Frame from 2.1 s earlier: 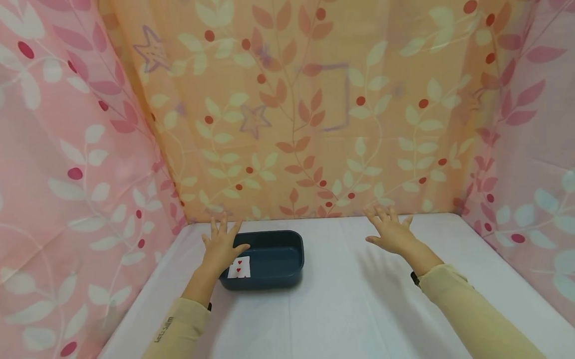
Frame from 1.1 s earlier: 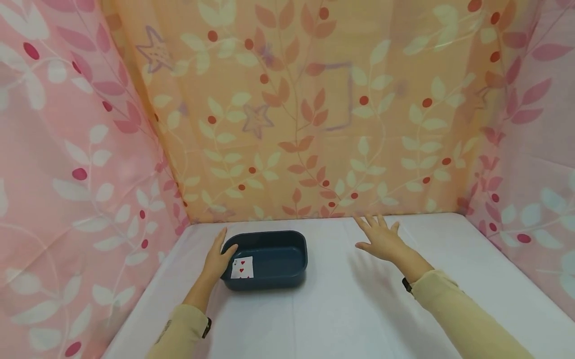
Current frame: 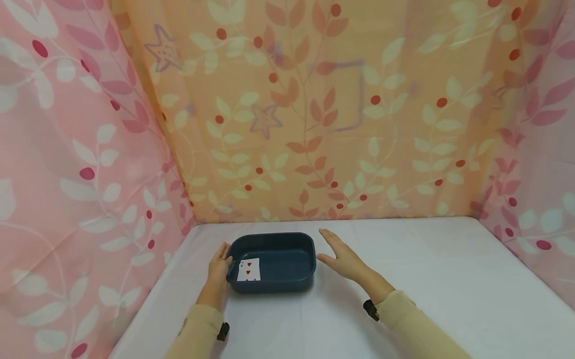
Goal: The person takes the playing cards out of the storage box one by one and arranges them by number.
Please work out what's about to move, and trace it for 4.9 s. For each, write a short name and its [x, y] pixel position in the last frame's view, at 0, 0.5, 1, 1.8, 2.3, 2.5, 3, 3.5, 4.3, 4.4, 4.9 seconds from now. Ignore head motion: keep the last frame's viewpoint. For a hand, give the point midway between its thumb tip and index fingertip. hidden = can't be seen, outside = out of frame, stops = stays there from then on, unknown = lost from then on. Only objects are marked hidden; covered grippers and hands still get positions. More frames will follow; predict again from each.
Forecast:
three of hearts playing card: [249, 272] [249, 272] [249, 272] [249, 272] [249, 272] [249, 272] [248, 273] [249, 274] [248, 272] [248, 272] [256, 261]
right hand: [318, 244] [287, 251] [266, 258] [253, 268] [253, 273] [253, 272] [251, 272] [253, 276] [252, 269] [253, 266] [260, 251]

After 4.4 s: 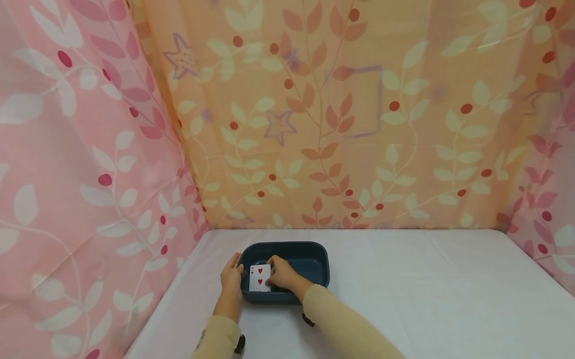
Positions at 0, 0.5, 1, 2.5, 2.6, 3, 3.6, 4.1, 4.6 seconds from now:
three of hearts playing card: [260, 281] [268, 271] [287, 260] [333, 246] [335, 245] [341, 245] [343, 249] [344, 254] [342, 255]
right hand: [265, 275] [272, 260] [292, 252] [341, 241] [343, 241] [349, 242] [352, 247] [353, 251] [354, 254]

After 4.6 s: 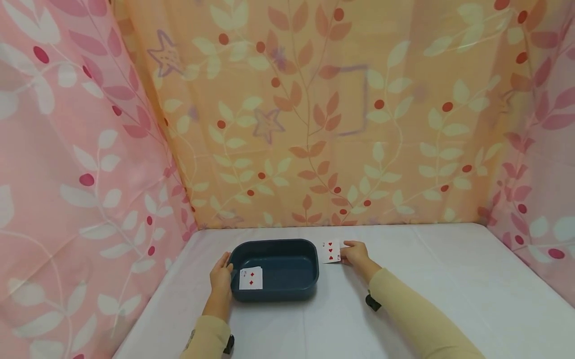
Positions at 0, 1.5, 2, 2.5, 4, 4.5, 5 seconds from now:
right hand: [343, 250] [324, 244] [310, 248] [294, 253] [255, 278] [258, 282] [258, 283]

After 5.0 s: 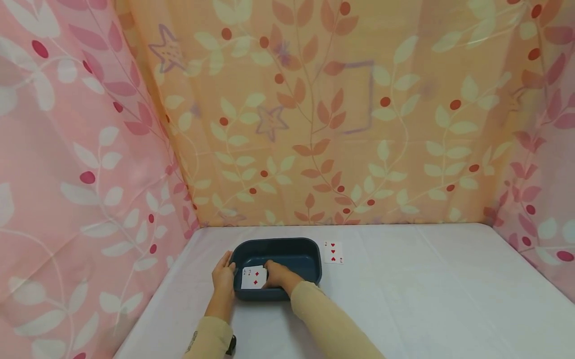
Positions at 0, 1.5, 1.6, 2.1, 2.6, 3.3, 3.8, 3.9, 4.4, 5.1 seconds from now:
three of diamonds playing card: [254, 280] [257, 273] [259, 271] [279, 266] [294, 261] [309, 256] [321, 253] [324, 252] [339, 248] [358, 245]
right hand: [260, 282] [260, 265] [263, 263] [283, 256] [300, 251] [316, 248] [329, 244] [331, 244] [347, 241] [368, 241]

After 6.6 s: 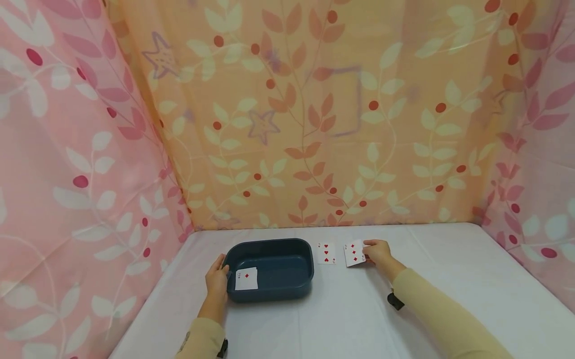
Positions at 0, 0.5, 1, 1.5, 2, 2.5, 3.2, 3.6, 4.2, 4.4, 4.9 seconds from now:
right hand: [365, 249] [366, 251] [369, 252] [365, 247] [348, 245] [330, 247] [307, 250] [296, 253] [272, 262] [260, 269] [250, 279]

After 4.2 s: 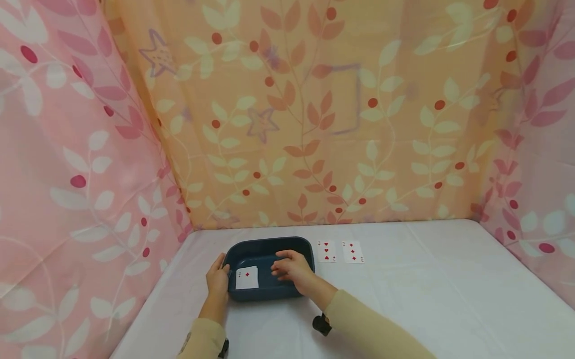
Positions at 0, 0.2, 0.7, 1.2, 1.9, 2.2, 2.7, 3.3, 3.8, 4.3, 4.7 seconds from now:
two of diamonds playing card: [247, 278] [247, 278] [247, 278] [248, 279] [248, 278] [248, 277] [248, 278] [259, 268] [276, 262] [293, 259] [302, 257]
right hand: [272, 261] [261, 267] [250, 277] [254, 281] [254, 281] [254, 281] [253, 277] [264, 259] [282, 253] [300, 251] [309, 249]

